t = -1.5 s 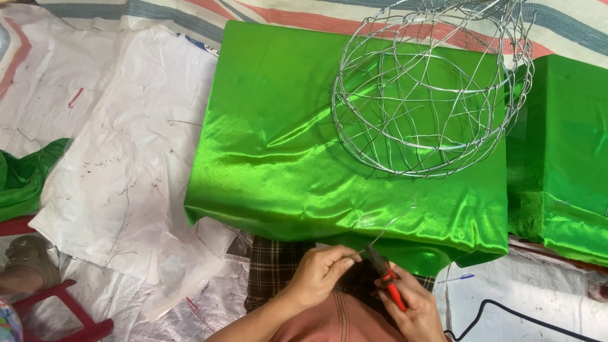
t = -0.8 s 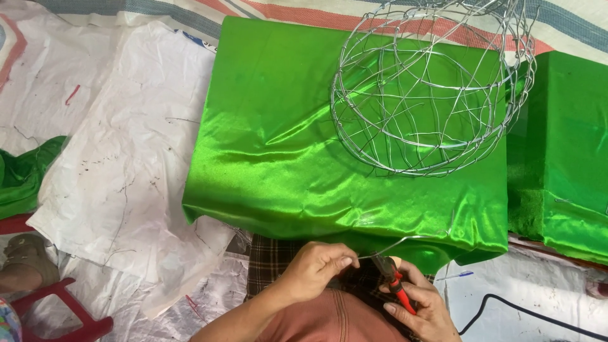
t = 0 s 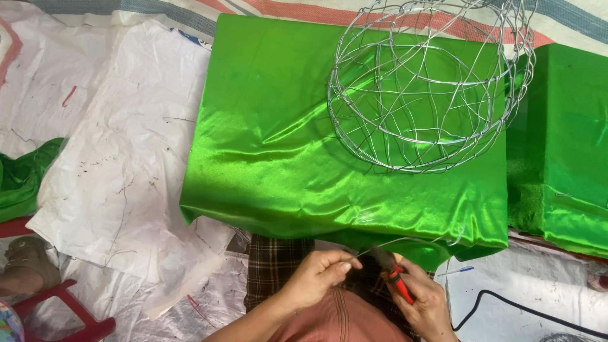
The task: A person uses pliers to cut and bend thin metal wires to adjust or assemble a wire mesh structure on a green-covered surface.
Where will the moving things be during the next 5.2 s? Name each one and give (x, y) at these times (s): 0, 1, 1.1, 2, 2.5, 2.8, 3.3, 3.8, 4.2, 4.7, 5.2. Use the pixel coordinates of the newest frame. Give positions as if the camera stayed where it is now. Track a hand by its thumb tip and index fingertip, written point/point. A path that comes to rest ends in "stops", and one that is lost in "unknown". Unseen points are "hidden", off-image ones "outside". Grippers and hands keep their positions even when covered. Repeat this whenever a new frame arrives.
red-handled pliers: (392, 273) (380, 277) (378, 278) (374, 285) (371, 285) (382, 278) (372, 276) (383, 275) (379, 281) stops
short piece of thin metal wire: (402, 238) (408, 240) (406, 239) (405, 247) (386, 234) (378, 238) (383, 243) (362, 250) (362, 243) (362, 252) (367, 259)
left hand: (351, 265)/(360, 269) (339, 263)/(350, 256) (342, 264)/(352, 260) (345, 271)/(352, 280) (343, 272)/(350, 278) (330, 272)/(336, 280) (331, 265)/(337, 274) (321, 269)/(331, 267) (340, 252)/(348, 249) (339, 259)/(348, 264) (345, 258)/(352, 258)
right hand: (390, 284)/(385, 276) (376, 292)/(373, 280) (373, 293)/(370, 282) (368, 303)/(367, 289) (367, 309)/(361, 294) (375, 304)/(369, 287) (371, 287)/(367, 278) (373, 294)/(370, 283) (369, 306)/(365, 287) (368, 298)/(368, 284) (370, 296)/(371, 279)

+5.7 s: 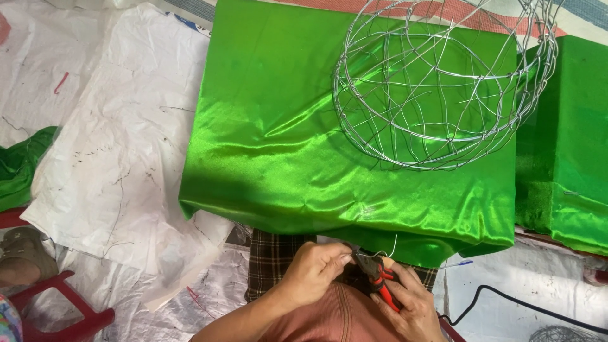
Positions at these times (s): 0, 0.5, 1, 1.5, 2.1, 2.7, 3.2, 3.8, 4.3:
red-handled pliers: (379, 278) (380, 280) (380, 286) (387, 287) (386, 283) (384, 293) (385, 292) (380, 292) (380, 284)
short piece of thin metal wire: (371, 256) (372, 259) (371, 260) (369, 259) (372, 250) (368, 258) (370, 268) (366, 259) (367, 258)
left hand: (350, 258)/(351, 268) (350, 262)/(356, 272) (346, 267)/(350, 276) (347, 270)/(352, 279) (353, 263)/(360, 257) (347, 268)/(357, 273) (350, 273)/(356, 281) (352, 269)/(353, 279) (353, 262)/(353, 273)
right hand: (373, 294)/(375, 281) (376, 298)/(378, 284) (378, 308)/(376, 289) (382, 315)/(374, 297) (379, 310)/(377, 290) (379, 321)/(368, 300) (379, 309)/(372, 298) (375, 314)/(369, 308) (375, 308)/(371, 290)

